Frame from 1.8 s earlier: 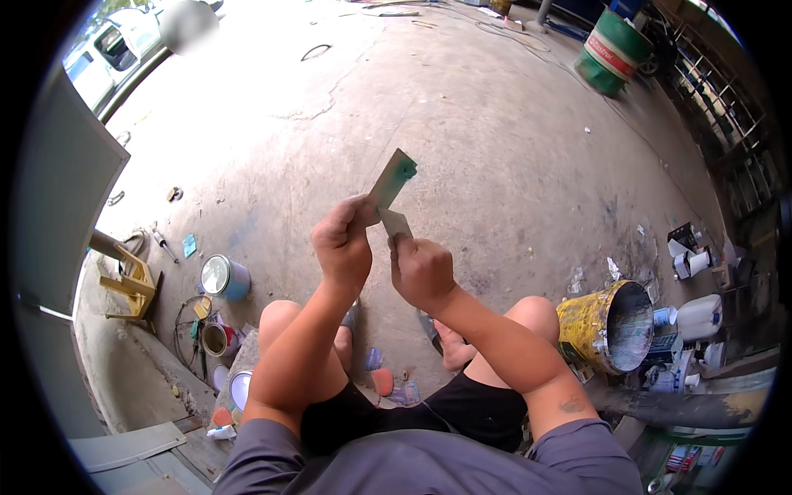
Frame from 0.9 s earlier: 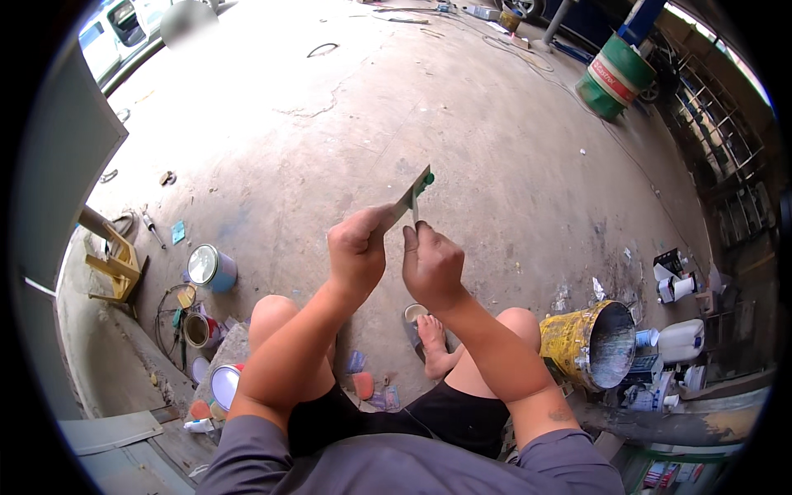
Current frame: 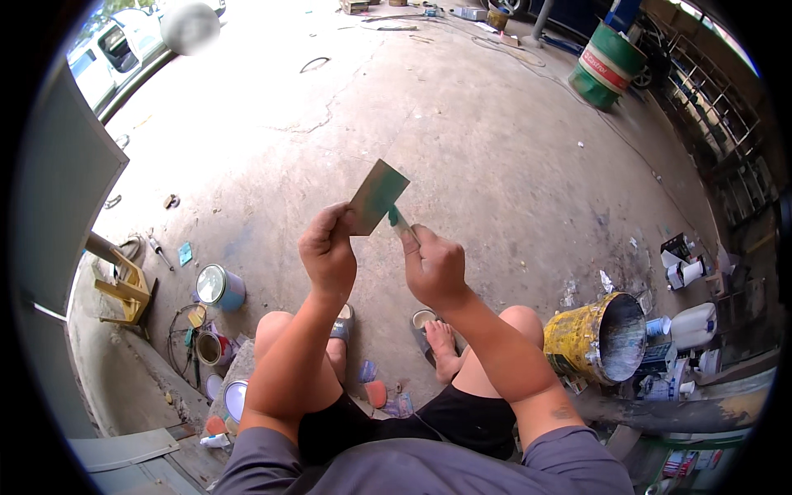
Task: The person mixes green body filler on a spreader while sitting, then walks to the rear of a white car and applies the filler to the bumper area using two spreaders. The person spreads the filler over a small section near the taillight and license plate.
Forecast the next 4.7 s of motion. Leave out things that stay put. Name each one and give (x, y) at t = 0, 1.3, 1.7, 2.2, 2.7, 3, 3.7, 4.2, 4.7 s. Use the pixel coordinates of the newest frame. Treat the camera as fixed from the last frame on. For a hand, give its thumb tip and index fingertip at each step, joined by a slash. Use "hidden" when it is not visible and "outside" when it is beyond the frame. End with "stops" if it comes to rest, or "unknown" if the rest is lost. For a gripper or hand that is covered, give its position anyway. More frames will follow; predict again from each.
green-smeared filler spreader: (376, 197) (382, 202) (367, 193) (393, 202) (391, 199) (405, 200) (392, 208) (388, 201) (371, 189)
tan spreader with green edge: (401, 224) (419, 207) (429, 210) (432, 203) (398, 224) (413, 218) (422, 235) (424, 212) (396, 230)
left hand: (348, 217)/(351, 208) (353, 223)/(360, 216) (339, 211)/(344, 205) (366, 217)/(370, 210) (364, 225)/(371, 217) (372, 225)/(381, 218) (365, 216)/(371, 211) (361, 222)/(366, 214) (344, 214)/(348, 206)
right hand: (408, 233)/(412, 240) (421, 223)/(427, 231) (440, 216)/(438, 213) (429, 221)/(435, 219) (399, 241)/(404, 244) (413, 233)/(420, 240) (430, 227)/(429, 227) (427, 232)/(431, 237) (406, 246)/(413, 246)

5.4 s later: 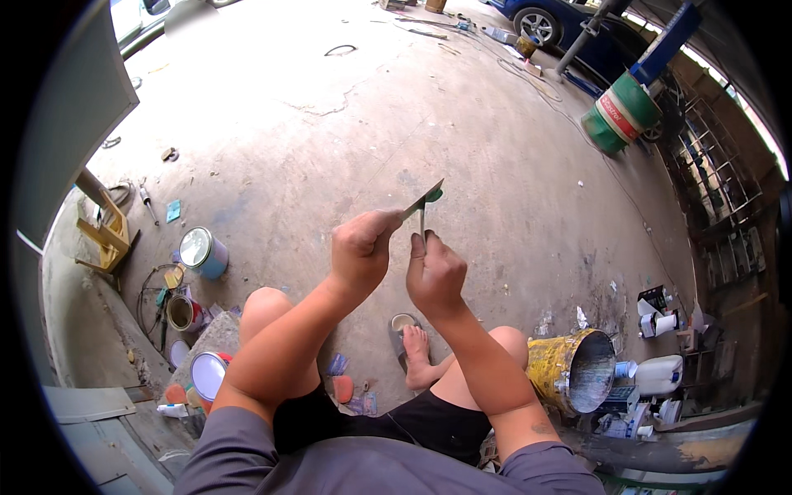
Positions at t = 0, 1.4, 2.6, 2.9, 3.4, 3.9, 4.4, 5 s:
green-smeared filler spreader: (422, 199) (399, 203) (404, 210) (419, 199) (398, 201) (390, 189) (398, 246) (408, 217)
tan spreader with green edge: (422, 219) (431, 232) (426, 242) (417, 220) (462, 216) (448, 233) (443, 232) (427, 253)
left hand: (388, 221)/(397, 216) (373, 205)/(378, 202) (377, 207)/(383, 207) (387, 221)/(394, 214) (367, 202)/(374, 202) (364, 197)/(373, 195) (397, 231)/(400, 229) (384, 211)/(388, 213)
right hand: (417, 239)/(420, 246) (445, 230)/(440, 234) (441, 232)/(436, 233) (411, 242)/(416, 246) (472, 230)/(458, 229) (476, 230)/(462, 239) (477, 228)/(461, 238) (432, 245)/(434, 247)

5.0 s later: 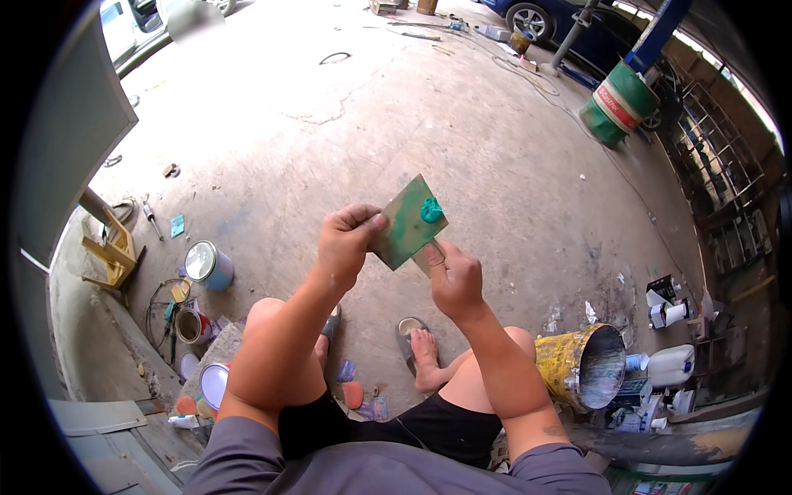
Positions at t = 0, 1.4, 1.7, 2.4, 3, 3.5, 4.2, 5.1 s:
green-smeared filler spreader: (407, 222) (411, 207) (414, 202) (412, 219) (408, 202) (401, 203) (409, 222) (394, 197)
tan spreader with green edge: (428, 256) (461, 224) (406, 237) (471, 220) (403, 233) (414, 235) (471, 220) (440, 224)
left hand: (383, 216)/(387, 218) (387, 219)/(391, 214) (381, 221)/(389, 215) (383, 211)/(389, 211) (378, 222)/(384, 217) (370, 221)/(377, 215) (383, 215)/(386, 214) (363, 215)/(370, 209)
right hand: (432, 248)/(435, 250) (458, 237)/(459, 239) (417, 252)/(421, 258) (479, 235)/(463, 237) (408, 251)/(411, 251) (423, 251)/(424, 257) (482, 235)/(463, 230) (436, 240)/(436, 247)

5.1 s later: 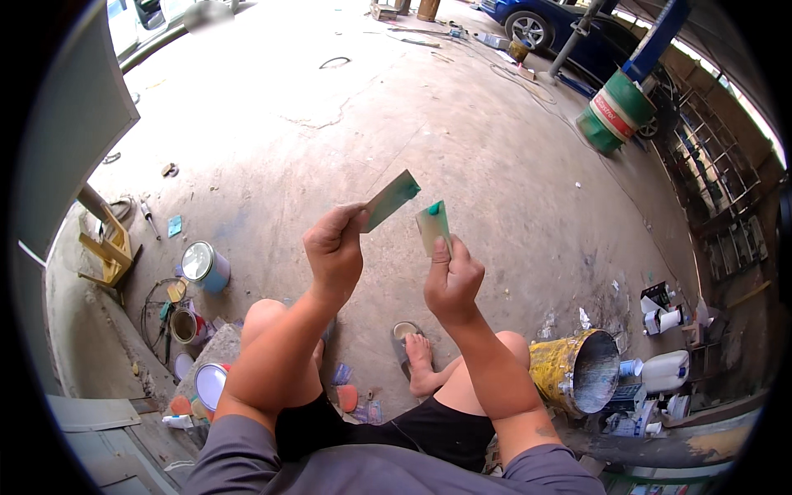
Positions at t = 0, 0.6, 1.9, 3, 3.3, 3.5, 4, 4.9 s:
green-smeared filler spreader: (390, 200) (378, 191) (213, 216) (355, 262) (348, 274) (242, 213) (152, 194) (202, 19)
tan spreader with green edge: (434, 228) (396, 233) (496, 270) (424, 302) (490, 311) (524, 216) (449, 128) (451, 96)
left hand: (360, 219)/(367, 213) (351, 208)/(354, 204) (203, 205)/(212, 198) (334, 259)/(338, 263) (319, 266)/(330, 273) (217, 212)/(224, 218) (130, 202)/(138, 206) (183, 25)/(188, 26)
right hand: (431, 243)/(431, 250) (407, 250)/(411, 253) (507, 272)/(503, 273) (434, 298)/(430, 309) (471, 295)/(469, 310) (465, 207)/(465, 224) (456, 101)/(458, 115) (459, 82)/(461, 96)

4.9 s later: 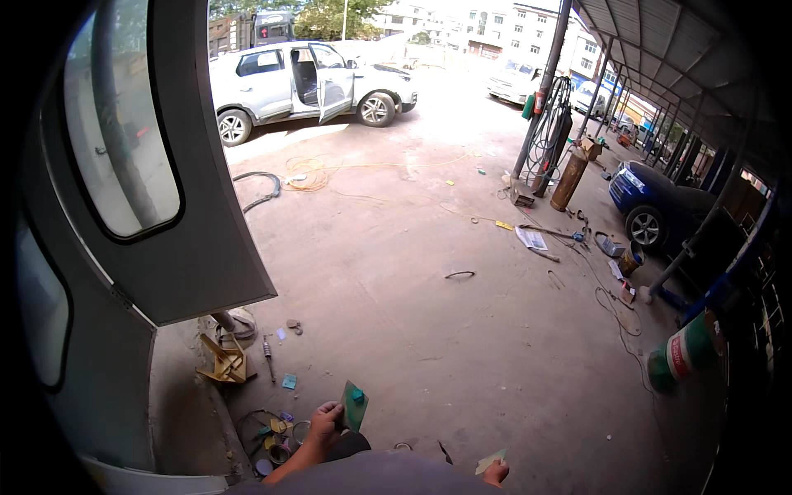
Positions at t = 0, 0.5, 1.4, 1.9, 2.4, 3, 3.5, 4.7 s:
green-smeared filler spreader: (354, 405) (340, 304) (311, 229) (282, 180) (259, 147) (218, 145) (195, 154) (163, 142)
tan spreader with green edge: (490, 462) (465, 398) (422, 290) (306, 181) (255, 152) hidden hidden hidden
left hand: (340, 403)/(343, 404) (326, 305)/(330, 306) (300, 231)/(303, 232) (274, 183)/(276, 184) (253, 150)/(255, 151) (213, 146)/(213, 147) (191, 155)/(192, 156) (162, 142)/(162, 143)
right hand: (500, 456)/(498, 460) (487, 393)/(484, 398) (425, 281)/(424, 287) (313, 177)/(311, 180) (263, 149)/(259, 152) (234, 134)/(236, 141) (211, 129)/(210, 138) (179, 113)/(176, 119)

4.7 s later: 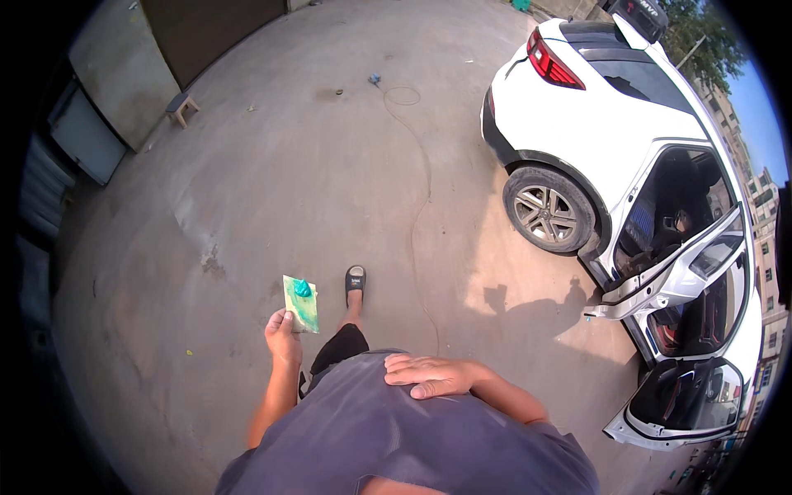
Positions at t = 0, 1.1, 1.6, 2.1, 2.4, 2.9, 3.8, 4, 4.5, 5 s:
green-smeared filler spreader: (301, 304) (363, 56) (389, 24) (434, 22) (452, 33) (446, 29) (450, 22) (449, 12) outside outside
left hand: (289, 314)/(293, 309) (354, 56)/(356, 58) (382, 22)/(383, 24) (428, 17)/(429, 19) (449, 27)/(448, 30) (447, 23)/(445, 26) (445, 15)/(446, 19) (447, 7)/(448, 11) outside outside
right hand: (418, 394)/(387, 379) (425, 68)/(417, 82) (433, 34)/(431, 44) (482, 36)/(483, 42) (512, 30)/(515, 31) (497, 12)/(498, 11) (488, 26)/(489, 28) (457, 13)/(453, 20) outside/(475, 3) outside

